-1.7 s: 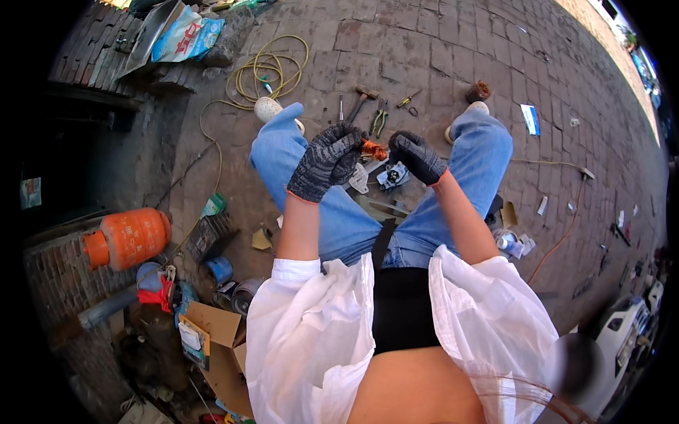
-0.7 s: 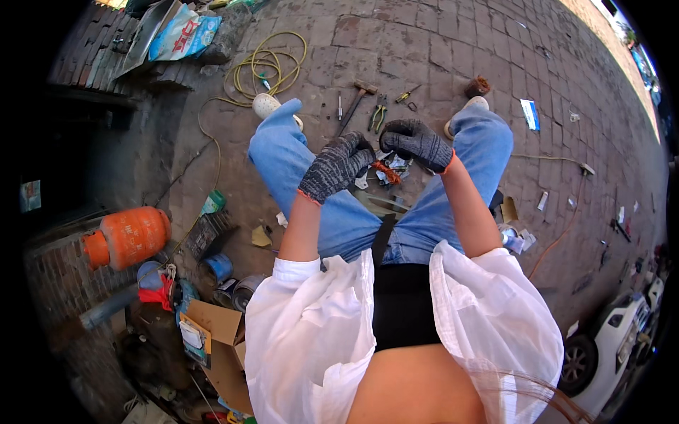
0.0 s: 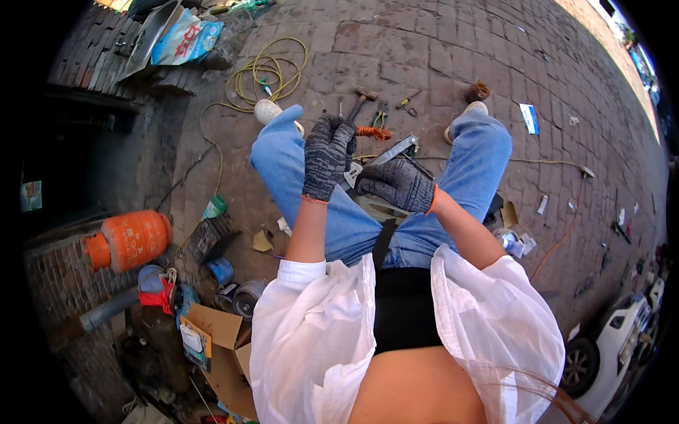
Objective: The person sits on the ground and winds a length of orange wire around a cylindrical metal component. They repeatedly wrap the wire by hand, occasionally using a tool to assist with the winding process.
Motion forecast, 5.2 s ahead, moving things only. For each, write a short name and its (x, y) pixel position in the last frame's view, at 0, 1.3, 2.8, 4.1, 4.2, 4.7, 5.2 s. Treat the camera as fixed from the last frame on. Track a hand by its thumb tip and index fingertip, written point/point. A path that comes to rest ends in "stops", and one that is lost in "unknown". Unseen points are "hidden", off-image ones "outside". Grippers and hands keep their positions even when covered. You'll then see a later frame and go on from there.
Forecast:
orange copper wire bundle: (371, 132) (363, 134) (367, 152) (381, 174) (376, 161) (363, 137) (364, 132)
left hand: (351, 130)/(352, 135) (346, 132)/(345, 129) (349, 139)/(353, 141) (354, 152)/(356, 155) (354, 149)/(354, 151) (339, 135)/(340, 134) (335, 128)/(339, 131)
right hand: (371, 181)/(365, 175) (377, 160)/(372, 161) (393, 145)/(390, 153) (395, 136)/(388, 140) (388, 135)/(382, 136) (371, 166)/(369, 155) (372, 176)/(371, 167)

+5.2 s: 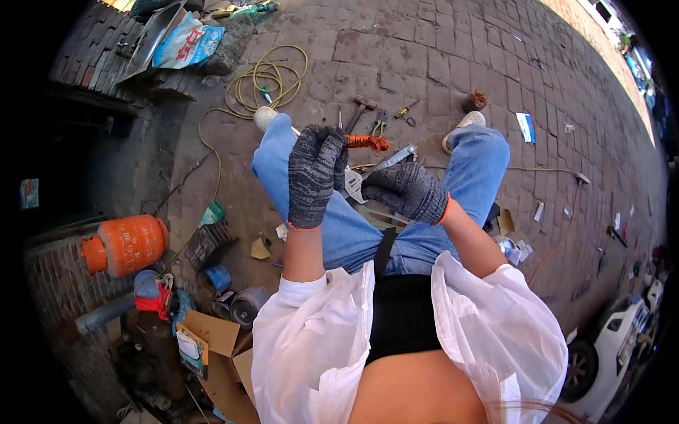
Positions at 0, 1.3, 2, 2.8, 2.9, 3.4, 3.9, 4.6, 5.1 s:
orange copper wire bundle: (367, 142) (371, 149) (382, 165) (383, 157) (388, 159) (378, 146) (358, 141) (366, 140) (371, 140)
left hand: (339, 137)/(343, 141) (342, 141)/(345, 141) (353, 155)/(356, 156) (352, 157)/(358, 157) (358, 161)/(367, 159) (364, 164)/(360, 147) (364, 163)/(366, 148) (370, 161)/(369, 150) (369, 162)/(364, 145)
right hand: (375, 185)/(373, 176) (376, 182)/(374, 170) (391, 148)/(387, 145) (391, 169)/(387, 156) (396, 163)/(390, 151) (394, 150)/(378, 147) (403, 149)/(379, 148) (404, 148)/(389, 144) (390, 155)/(388, 146)

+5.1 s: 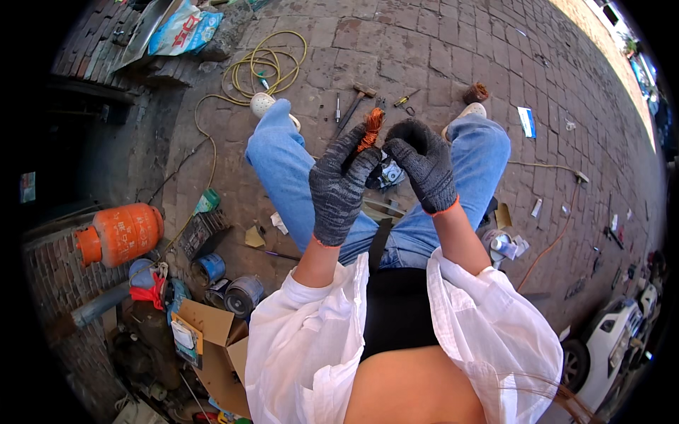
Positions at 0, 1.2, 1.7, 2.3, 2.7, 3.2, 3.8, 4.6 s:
orange copper wire bundle: (371, 128) (364, 115) (354, 93) (353, 85) (327, 88) (329, 123) (342, 216) (367, 226)
cylindrical motor armature with worm shaft: hidden hidden hidden hidden (373, 118) (379, 112) (395, 159) (399, 162)
left hand: (368, 151)/(364, 133) (369, 124)/(364, 109) (348, 98)/(353, 91) (350, 90)/(349, 87) (345, 87)/(342, 81) (360, 106)/(363, 91) (389, 193)/(360, 125) (403, 185)/(398, 148)
right hand: (390, 144)/(389, 135) (378, 111)/(366, 104) (401, 94)/(393, 95) (383, 190)/(380, 193) (387, 121)/(383, 126) (419, 114)/(406, 107) (428, 162)/(441, 121) (413, 160)/(422, 143)

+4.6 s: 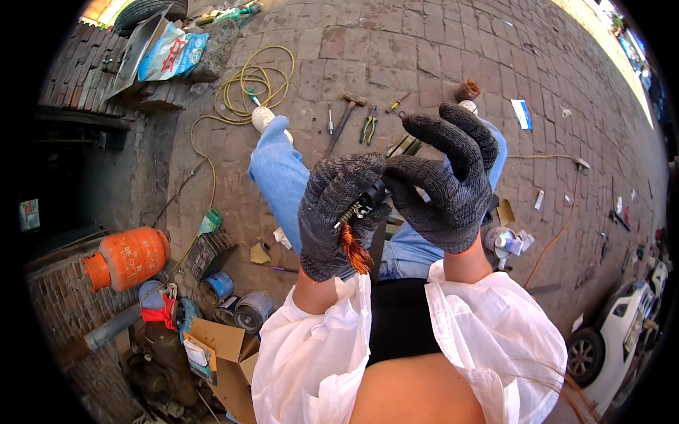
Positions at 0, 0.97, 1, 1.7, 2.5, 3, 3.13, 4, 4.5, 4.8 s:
orange copper wire bundle: (353, 248) (344, 260) (343, 261) (338, 263) (322, 243) (294, 221) (293, 225) (303, 216) (259, 188) (282, 172)
cylindrical motor armature with worm shaft: (380, 182) (374, 170) (375, 169) (367, 170) (354, 178) (333, 172) (335, 178) (335, 168) (309, 163) (331, 155)
left hand: (388, 203)/(376, 168) (373, 204)/(368, 187) (373, 205)/(367, 189) (363, 209)/(358, 199) (369, 210)/(322, 160) (326, 189)/(311, 157) (325, 196)/(308, 159) (337, 182)/(318, 166) (254, 169)/(280, 148) (285, 151)/(313, 137)
right hand: (394, 178)/(399, 163) (380, 197)/(412, 147) (379, 198)/(413, 146) (369, 192)/(401, 150) (379, 179)/(387, 160) (371, 192)/(368, 149) (363, 193)/(352, 152) (359, 182)/(357, 166) (400, 162)/(405, 149) (426, 138)/(409, 133)

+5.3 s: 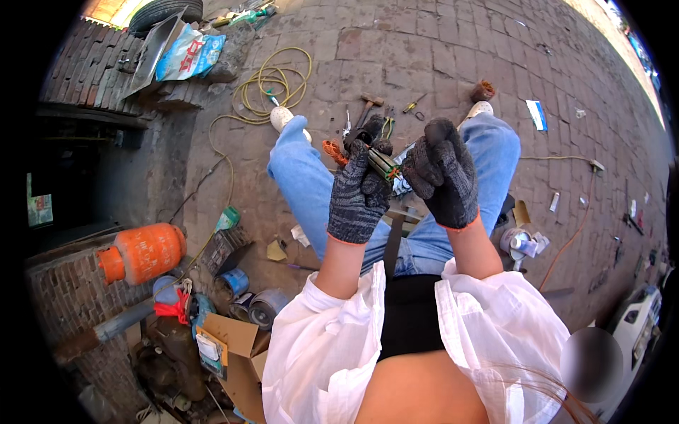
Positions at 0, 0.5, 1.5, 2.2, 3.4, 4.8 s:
orange copper wire bundle: (335, 153) (329, 165) (338, 206) (294, 164) (343, 158) (372, 141)
cylindrical motor armature with worm shaft: (371, 157) (373, 165) (379, 193) (334, 144) hidden hidden
left hand: (356, 146)/(372, 130) (361, 159)/(368, 132) (386, 203)/(384, 174) (328, 149)/(322, 125) (358, 160)/(354, 145) (381, 153)/(373, 132)
right hand: (445, 139)/(430, 133) (463, 139)/(448, 132) (474, 120)/(472, 122) (510, 111)/(506, 118) (441, 72)/(436, 74) (390, 129)/(385, 115)

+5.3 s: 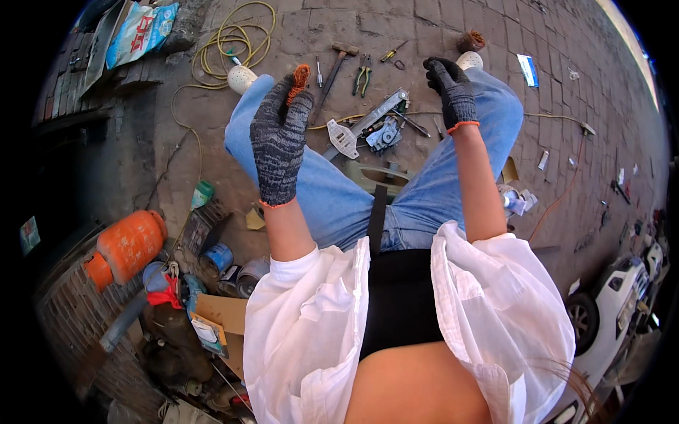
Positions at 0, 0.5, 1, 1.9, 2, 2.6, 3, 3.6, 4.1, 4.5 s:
orange copper wire bundle: (298, 83) (320, 66) (320, 67) (332, 92) (329, 97) (300, 93) (362, 114) (354, 103) (336, 94) (338, 90)
thin copper wire strand: hidden hidden hidden (352, 110) (334, 116) (358, 126) hidden hidden hidden hidden
left hand: (304, 98)/(294, 84) (321, 76)/(315, 67) (320, 78)/(315, 69) (341, 129)/(324, 89) (342, 134)/(324, 92) (296, 121)/(294, 92) (356, 148)/(339, 100) (349, 140)/(309, 82) (334, 134)/(312, 96) (334, 128)/(317, 95)
right hand: (435, 64)/(429, 61) (407, 144)/(410, 145) (388, 100)/(384, 100) (378, 119)/(371, 106) (379, 126)/(374, 115) (411, 127)/(407, 115) (354, 175)/(350, 139) (380, 162)/(372, 144) (383, 154)/(375, 136) (383, 151)/(376, 133)

